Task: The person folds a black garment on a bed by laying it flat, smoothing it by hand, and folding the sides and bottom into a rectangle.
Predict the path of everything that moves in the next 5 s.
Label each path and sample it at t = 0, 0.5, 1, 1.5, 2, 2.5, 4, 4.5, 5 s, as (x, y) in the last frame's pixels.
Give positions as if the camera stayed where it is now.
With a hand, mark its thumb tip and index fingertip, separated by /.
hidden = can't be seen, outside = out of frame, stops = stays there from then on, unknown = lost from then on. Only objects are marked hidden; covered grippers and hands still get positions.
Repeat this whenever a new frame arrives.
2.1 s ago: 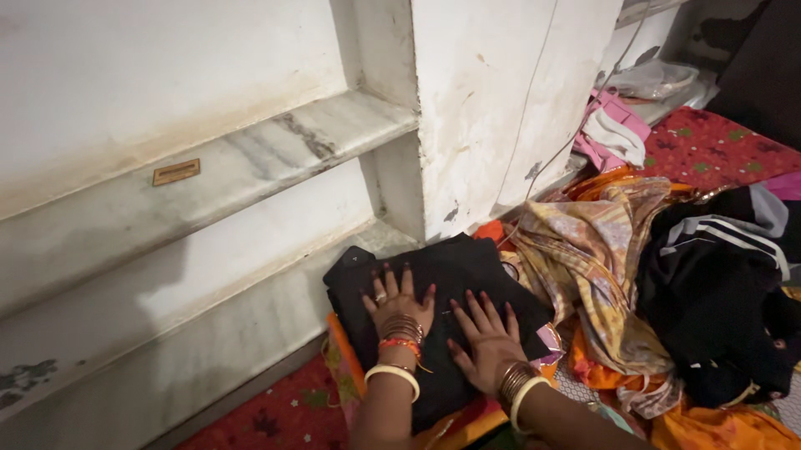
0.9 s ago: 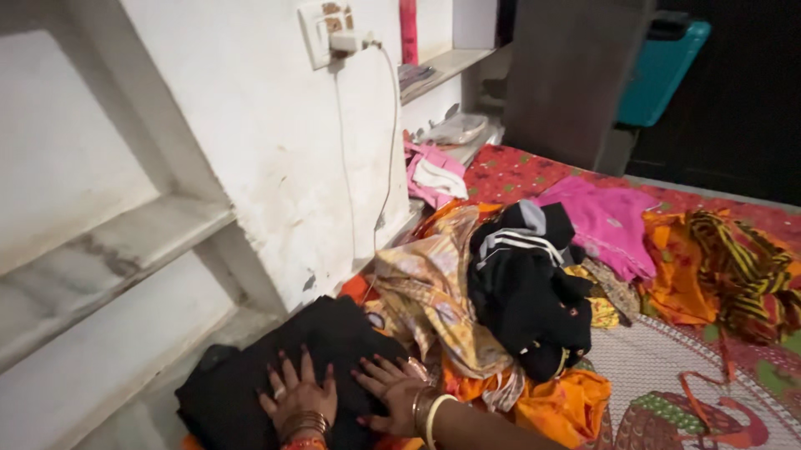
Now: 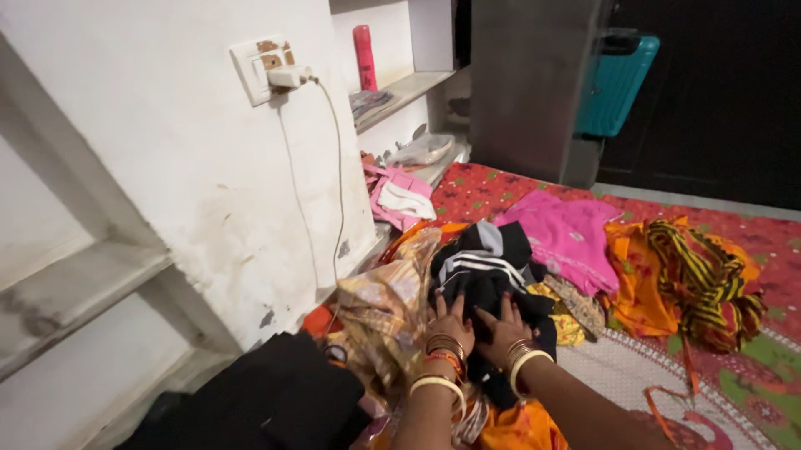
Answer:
black track pants with white stripes: (484, 290) (497, 298) (573, 372) outside outside outside outside outside outside
left hand: (470, 321)/(461, 289) (477, 301)/(470, 285) (641, 433)/(650, 434) outside outside outside outside outside outside
right hand: (477, 347)/(479, 309) (513, 310)/(512, 300) (627, 367)/(614, 369) outside outside outside outside outside outside

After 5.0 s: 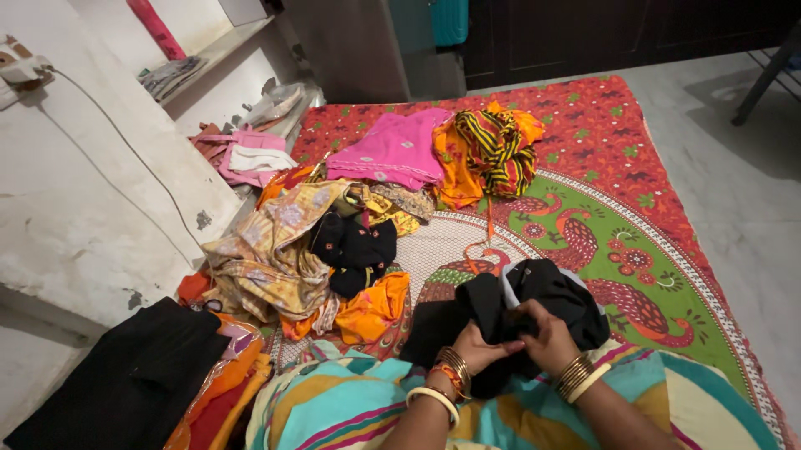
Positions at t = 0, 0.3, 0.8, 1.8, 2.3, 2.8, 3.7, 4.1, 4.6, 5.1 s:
black track pants with white stripes: (513, 312) (506, 320) (491, 314) (434, 318) (404, 216) (419, 249) (416, 256) (430, 276) (428, 277) (440, 259)
left hand: (520, 347)/(511, 317) (469, 309)/(463, 306) (477, 320)/(444, 271) (270, 245)/(270, 225) (351, 201)/(333, 179) (416, 354)/(416, 318) (320, 308)/(313, 304) (415, 338)/(419, 312) (429, 356)/(424, 329) (330, 250)/(334, 247)
right hand: (522, 333)/(519, 310) (550, 311)/(555, 290) (510, 315)/(506, 291) (578, 220)/(589, 193) (457, 150)/(451, 136) (463, 357)/(459, 324) (669, 291)/(678, 278) (558, 332)/(545, 311) (563, 308)/(565, 293) (616, 290)/(611, 282)

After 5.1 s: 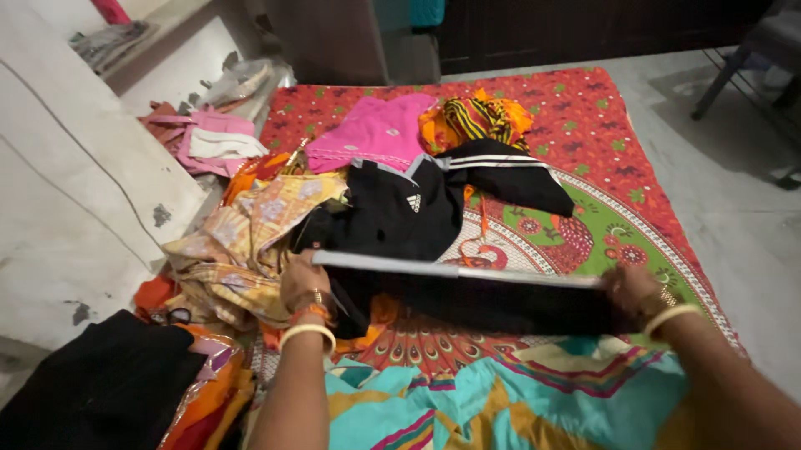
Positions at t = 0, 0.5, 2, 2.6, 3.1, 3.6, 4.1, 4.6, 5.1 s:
black track pants with white stripes: (432, 262) (434, 242) (411, 281) stops
left hand: (312, 256)/(316, 253) (305, 295)/(305, 285) (401, 299)/(388, 286) (447, 315)/(437, 284) (421, 289)/(402, 265) (460, 320)/(453, 285) (421, 313)/(405, 299) (414, 317)/(402, 316) (477, 320)/(465, 291)
right hand: (605, 290)/(600, 282) (615, 279)/(620, 261) (570, 288)/(573, 265) (588, 262)/(592, 246) (592, 263)/(592, 251) (521, 288)/(511, 264) (540, 280)/(554, 253) (554, 272)/(575, 242) (493, 319)/(493, 284)

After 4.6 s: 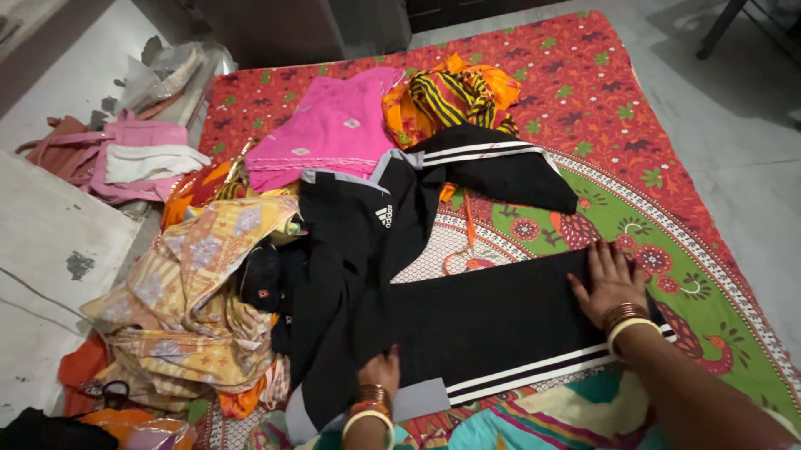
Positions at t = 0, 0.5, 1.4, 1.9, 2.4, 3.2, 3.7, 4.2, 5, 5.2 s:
black track pants with white stripes: (394, 300) (391, 298) (407, 292) (404, 292) (433, 279) (453, 270) (439, 277) (429, 281) (415, 259) (422, 253)
left hand: (403, 340)/(391, 338) (477, 348)/(459, 313) (453, 353)/(430, 317) (464, 353)/(442, 315) (534, 357)/(522, 312) (491, 323)/(470, 288) (347, 329)/(325, 302) (278, 356)/(268, 321) (361, 214)/(362, 195) (357, 210)/(356, 191)
right hand: (565, 276)/(590, 237) (496, 342)/(492, 297) (598, 280)/(624, 252) (598, 279)/(613, 265) (719, 252)/(724, 234) (587, 315)/(584, 266) (536, 322)/(537, 275) (478, 386)/(475, 328) (463, 320)/(454, 299) (459, 313)/(449, 292)

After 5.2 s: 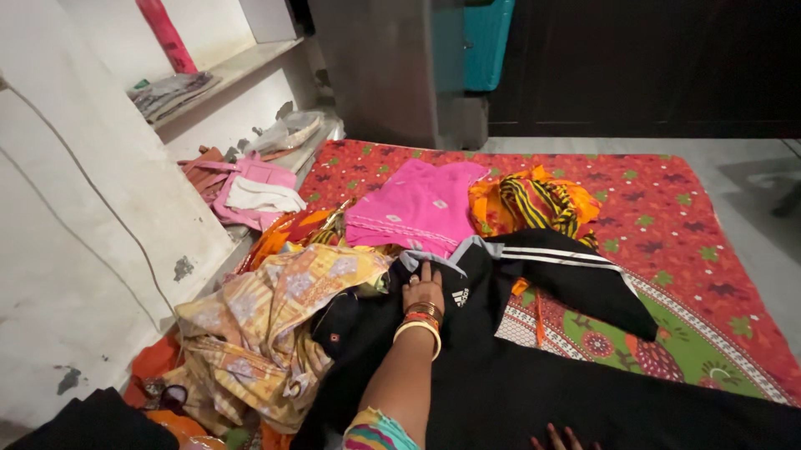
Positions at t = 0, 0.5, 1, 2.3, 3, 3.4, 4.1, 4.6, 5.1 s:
black track pants with white stripes: (488, 350) (483, 360) (489, 386) (527, 391) (546, 400) (548, 432) (564, 429) stops
left hand: (433, 289)/(435, 271) (435, 308)/(437, 288) (383, 395)/(387, 379) (322, 310)/(317, 292) (293, 334)/(297, 320) (307, 402)/(303, 391) outside/(413, 391) (404, 431)/(352, 393) (401, 437)/(384, 401)
right hand: (521, 429)/(514, 402) (529, 436)/(519, 405) (445, 395)/(424, 349) (773, 304)/(789, 295) outside outside outside outside/(722, 448) outside/(726, 438)

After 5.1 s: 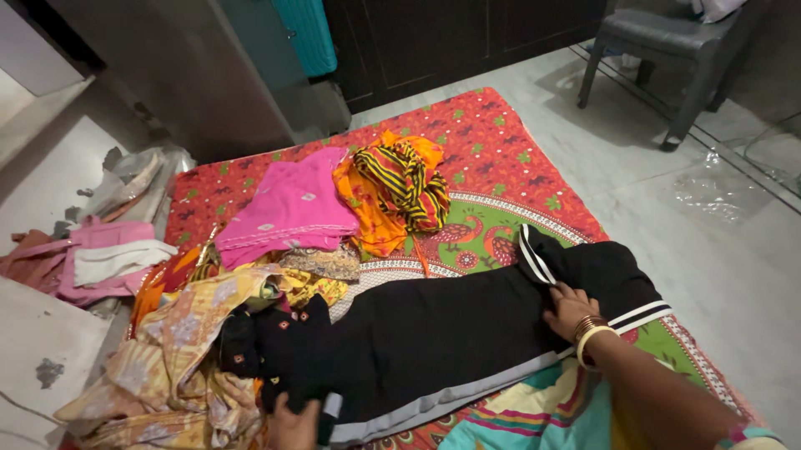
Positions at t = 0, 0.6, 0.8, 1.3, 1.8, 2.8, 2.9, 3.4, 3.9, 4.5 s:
black track pants with white stripes: (444, 340) (417, 366) (418, 369) (417, 362) (435, 342) (445, 344) (446, 344) (441, 344) (439, 348) (429, 354)
left hand: (325, 413)/(301, 392) outside/(229, 439) (282, 447)/(236, 433) (468, 361)/(446, 328) (449, 374)/(421, 341) (399, 403)/(391, 376) (394, 404)/(387, 379) (381, 426)/(377, 400) (375, 430)/(375, 406) (387, 437)/(390, 410)
right hand: (547, 315)/(552, 288) (553, 310)/(563, 315) (550, 299)/(572, 286) (546, 277)/(542, 282) (643, 272)/(640, 276) (636, 288)/(639, 301) (633, 287)/(639, 298) (625, 294)/(629, 296) (638, 294)/(638, 290) (617, 279)/(626, 271)

